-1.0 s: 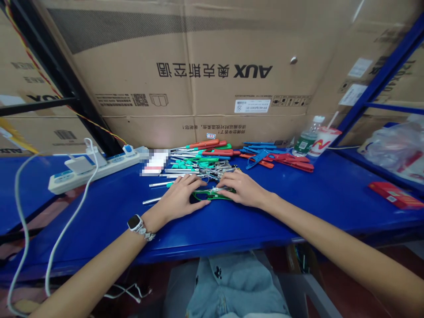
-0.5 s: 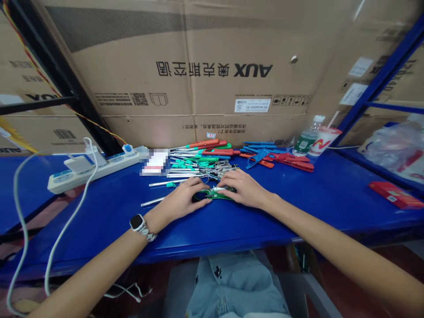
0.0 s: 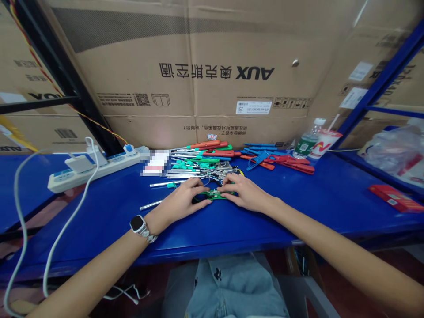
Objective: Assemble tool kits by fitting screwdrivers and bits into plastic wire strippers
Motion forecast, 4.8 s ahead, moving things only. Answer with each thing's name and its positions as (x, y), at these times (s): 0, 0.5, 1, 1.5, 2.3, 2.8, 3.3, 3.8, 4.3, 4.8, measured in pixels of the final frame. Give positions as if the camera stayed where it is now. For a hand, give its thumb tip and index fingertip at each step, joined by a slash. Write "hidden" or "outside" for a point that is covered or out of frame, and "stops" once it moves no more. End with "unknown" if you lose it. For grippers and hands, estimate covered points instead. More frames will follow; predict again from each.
green plastic tool body with metal shaft: (211, 195) (213, 196) (214, 195) (214, 195) (218, 193) (212, 194) (196, 197) (191, 198) (194, 198) (211, 194)
left hand: (212, 201)/(213, 192) (212, 200)/(214, 194) (214, 201)/(212, 196) (214, 200)/(212, 199) (216, 198)/(217, 192) (205, 199)/(206, 181) (187, 199)/(193, 197) (184, 200)/(188, 199) (188, 202)/(192, 192) (215, 199)/(211, 194)
right hand: (221, 195)/(217, 192) (221, 199)/(217, 191) (220, 198)/(218, 191) (220, 198)/(217, 191) (225, 198)/(217, 187) (229, 196)/(220, 189) (204, 195)/(203, 191) (197, 199)/(191, 197) (201, 192)/(190, 184) (219, 193)/(216, 191)

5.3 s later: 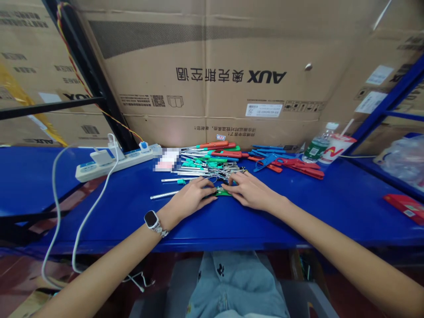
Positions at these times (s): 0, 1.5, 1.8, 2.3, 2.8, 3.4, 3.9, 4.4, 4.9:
left hand: (217, 198)/(219, 193) (221, 195)/(222, 188) (221, 195)/(223, 185) (219, 195)/(222, 184) (217, 197)/(217, 197) (217, 196)/(219, 196) (216, 196)/(217, 189) (220, 195)/(224, 186) (221, 195)/(225, 191)
right hand: (229, 192)/(220, 188) (227, 201)/(221, 186) (227, 200)/(222, 184) (231, 200)/(224, 189) (229, 201)/(223, 189) (230, 192)/(223, 185) (230, 196)/(222, 189) (233, 198)/(222, 188) (231, 189)/(223, 182)

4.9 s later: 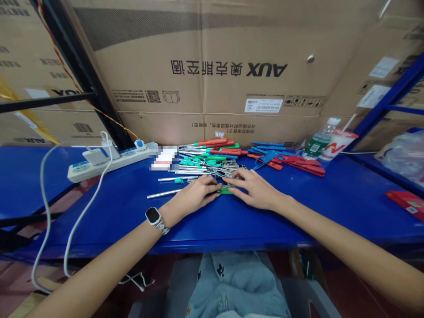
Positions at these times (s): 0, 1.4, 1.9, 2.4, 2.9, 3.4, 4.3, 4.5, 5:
green plastic tool body with metal shaft: (221, 190) (219, 188) (219, 188) (219, 188) (219, 188) (219, 188) (212, 189) stops
small teal plastic trigger: hidden hidden hidden (231, 176) (215, 174) (210, 183) (210, 188) stops
left hand: (220, 193)/(224, 189) (215, 187)/(214, 179) (210, 170)/(211, 171) (227, 183)/(231, 175) (218, 179)/(223, 172) (207, 180)/(210, 182) (205, 185)/(209, 187) (205, 186)/(208, 187) (204, 193)/(206, 192)
right hand: (230, 188)/(222, 180) (233, 166)/(227, 161) (242, 186)/(242, 182) (234, 178)/(233, 178) (218, 176)/(219, 172) (220, 179)/(218, 179) (218, 188)/(216, 185) (218, 186)/(215, 181) (212, 187)/(212, 188)

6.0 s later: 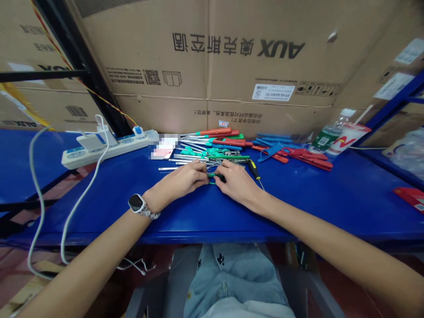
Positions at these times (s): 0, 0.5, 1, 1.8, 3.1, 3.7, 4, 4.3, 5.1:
green plastic handle cover: (235, 158) (235, 158) (235, 158) (227, 160) (218, 177) stops
left hand: (209, 181)/(208, 186) (208, 180)/(207, 186) (202, 176)/(210, 173) (214, 157)/(214, 156) (218, 187)/(211, 177) (217, 186)/(213, 179) (216, 186)/(211, 178) (216, 185)/(210, 178) (213, 185)/(210, 173)
right hand: (216, 176)/(216, 178) (215, 178)/(216, 180) (220, 175)/(215, 168) (227, 168)/(219, 157) (223, 182)/(221, 175) (221, 183)/(218, 176) (221, 183)/(218, 177) (220, 183)/(217, 177) (226, 182)/(224, 176)

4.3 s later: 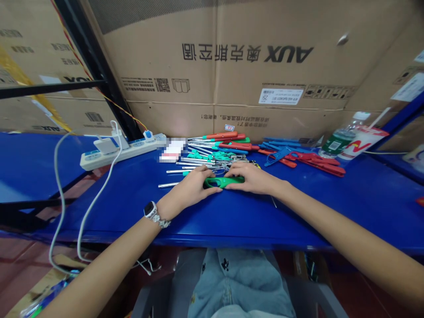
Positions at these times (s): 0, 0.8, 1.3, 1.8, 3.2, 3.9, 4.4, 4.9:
green plastic tool body with metal shaft: (221, 184) (220, 184) (213, 183) (212, 184) (213, 181) (214, 182) (214, 181) (213, 179)
green plastic handle cover: (223, 181) (224, 181) (216, 182) (215, 183) (215, 180) (216, 181) (216, 179) (214, 178)
left hand: (221, 189)/(216, 182) (218, 189)/(216, 176) (212, 186)/(216, 181) (204, 185)/(202, 185) (211, 182)/(210, 179) (211, 183)/(210, 181) (210, 183)/(211, 177) (214, 183)/(214, 180)
right hand: (226, 187)/(223, 181) (232, 186)/(230, 180) (212, 183)/(215, 182) (212, 189)/(214, 183) (218, 185)/(221, 181) (219, 186)/(223, 185) (218, 186)/(229, 184) (217, 183)/(223, 182)

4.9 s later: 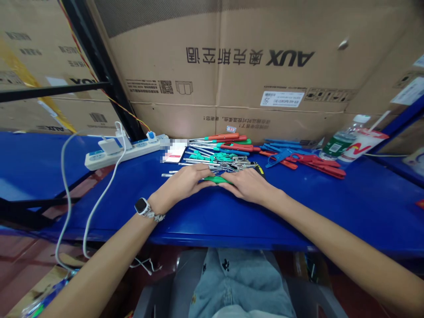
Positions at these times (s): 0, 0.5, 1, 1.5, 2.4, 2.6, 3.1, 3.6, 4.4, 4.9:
green plastic tool body with metal shaft: (215, 180) (227, 178) (233, 158) (234, 165) (237, 162) (237, 162) (238, 162) (232, 155) (227, 168) (223, 187)
green plastic handle cover: (217, 178) (230, 183) (232, 158) (233, 165) (235, 162) (236, 162) (236, 162) (230, 156) (229, 169) (225, 186)
left hand: (217, 183)/(217, 180) (228, 150)/(235, 160) (243, 158)/(239, 163) (237, 168)/(236, 170) (235, 165)/(232, 166) (237, 165)/(233, 169) (240, 166)/(236, 168) (239, 156)/(236, 162) (215, 161)/(219, 167) (216, 193)/(217, 183)
right hand: (220, 184)/(225, 183) (223, 162)/(222, 174) (243, 154)/(245, 167) (241, 154)/(247, 162) (244, 152)/(247, 160) (247, 150)/(248, 160) (247, 149)/(250, 159) (243, 151)/(242, 154) (234, 177)/(234, 179) (237, 188)/(231, 182)

